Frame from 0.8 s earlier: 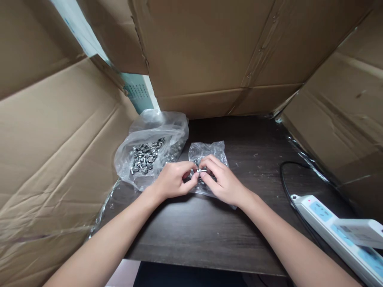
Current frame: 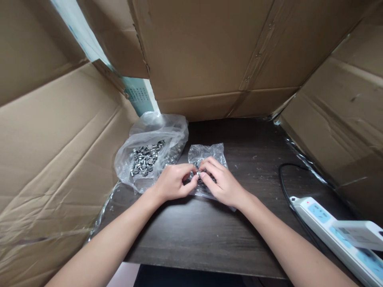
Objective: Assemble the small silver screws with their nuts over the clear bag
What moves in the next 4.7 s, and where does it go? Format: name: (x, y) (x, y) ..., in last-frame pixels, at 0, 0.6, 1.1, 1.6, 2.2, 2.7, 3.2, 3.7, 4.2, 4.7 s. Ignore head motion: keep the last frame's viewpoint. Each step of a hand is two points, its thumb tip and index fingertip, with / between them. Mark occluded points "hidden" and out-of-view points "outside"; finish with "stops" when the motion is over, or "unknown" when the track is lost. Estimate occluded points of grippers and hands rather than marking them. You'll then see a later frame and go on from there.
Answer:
left hand: (196, 176)/(195, 177) (196, 176)/(195, 176) (196, 176)/(195, 176) (195, 176)/(195, 176) (196, 176)/(195, 175) (195, 177)/(195, 176) (196, 182)/(192, 180) (195, 184)/(192, 179) (196, 185)/(192, 180) (203, 192)/(195, 177)

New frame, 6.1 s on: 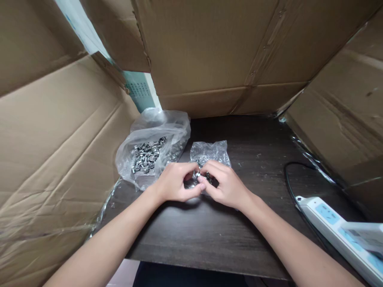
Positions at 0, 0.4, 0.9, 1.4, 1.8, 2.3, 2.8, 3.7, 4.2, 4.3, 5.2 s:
left hand: (201, 187)/(194, 181) (197, 185)/(194, 180) (199, 186)/(194, 179) (198, 185)/(194, 180) (200, 175)/(195, 179) (150, 138)/(147, 150) (162, 144)/(162, 142) (194, 171)/(200, 166) (194, 173)/(200, 165) (195, 172)/(200, 166) (201, 168)/(203, 164)
right hand: (201, 178)/(202, 181) (200, 178)/(202, 180) (200, 178)/(202, 179) (201, 178)/(202, 180) (201, 177)/(200, 180) (204, 173)/(199, 169) (213, 167)/(207, 171) (206, 169)/(200, 168) (206, 168)/(203, 167) (206, 169)/(202, 168) (204, 171)/(200, 172)

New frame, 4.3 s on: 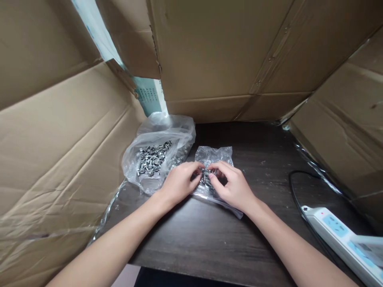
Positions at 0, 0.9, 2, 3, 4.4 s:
left hand: (200, 175)/(205, 169) (207, 171)/(209, 167) stops

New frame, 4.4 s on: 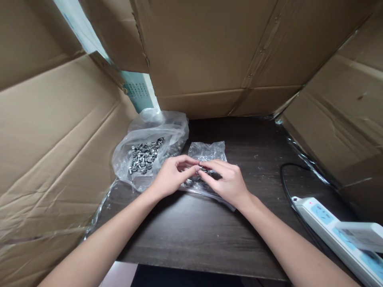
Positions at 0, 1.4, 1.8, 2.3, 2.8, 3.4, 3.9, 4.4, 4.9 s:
left hand: (202, 168)/(202, 165) (200, 163)/(195, 161) (203, 170)/(200, 166) (200, 171)/(201, 168) (197, 168)/(201, 165) (198, 168)/(199, 160) (198, 171)/(200, 154) (198, 169)/(201, 156) (198, 171)/(199, 152)
right hand: (202, 170)/(198, 167) (206, 164)/(202, 163) (206, 165)/(197, 162) (210, 167)/(194, 161) (204, 167)/(194, 161) (206, 165)/(196, 159) (204, 168)/(197, 164) (206, 168)/(198, 165) (202, 170)/(198, 165)

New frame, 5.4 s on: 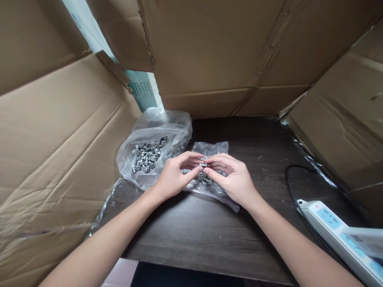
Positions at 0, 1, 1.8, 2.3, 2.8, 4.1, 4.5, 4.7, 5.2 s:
small silver screw: (203, 166) (198, 153) (195, 157) (194, 159) (200, 166) (198, 163) (202, 163) (202, 166) (205, 171)
left hand: (204, 168)/(204, 157) (196, 158)/(196, 152) (195, 161)/(197, 153) (193, 162)/(198, 156) (201, 168)/(204, 162) (199, 166)/(200, 162) (202, 166)/(201, 163) (201, 167)/(202, 164) (204, 172)/(206, 169)
right hand: (204, 169)/(203, 163) (214, 163)/(201, 160) (196, 171)/(191, 169) (198, 170)/(195, 171) (213, 161)/(208, 162) (210, 166)/(201, 165) (210, 165)/(202, 163) (208, 164)/(203, 164) (211, 162)/(218, 179)

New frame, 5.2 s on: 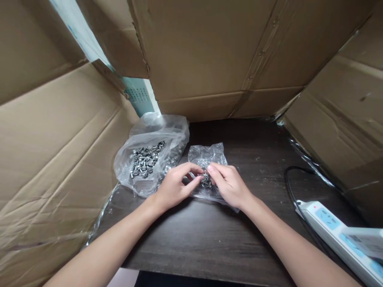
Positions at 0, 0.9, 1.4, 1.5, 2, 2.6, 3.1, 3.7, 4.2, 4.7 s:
right hand: (208, 166)/(215, 183) (204, 168)/(209, 182) (210, 162)/(214, 182) (210, 165)/(207, 174) (202, 172)/(203, 180) (204, 172)/(204, 181) (206, 166)/(218, 183) (206, 167)/(219, 183) (202, 172)/(205, 181) (207, 165)/(211, 180)

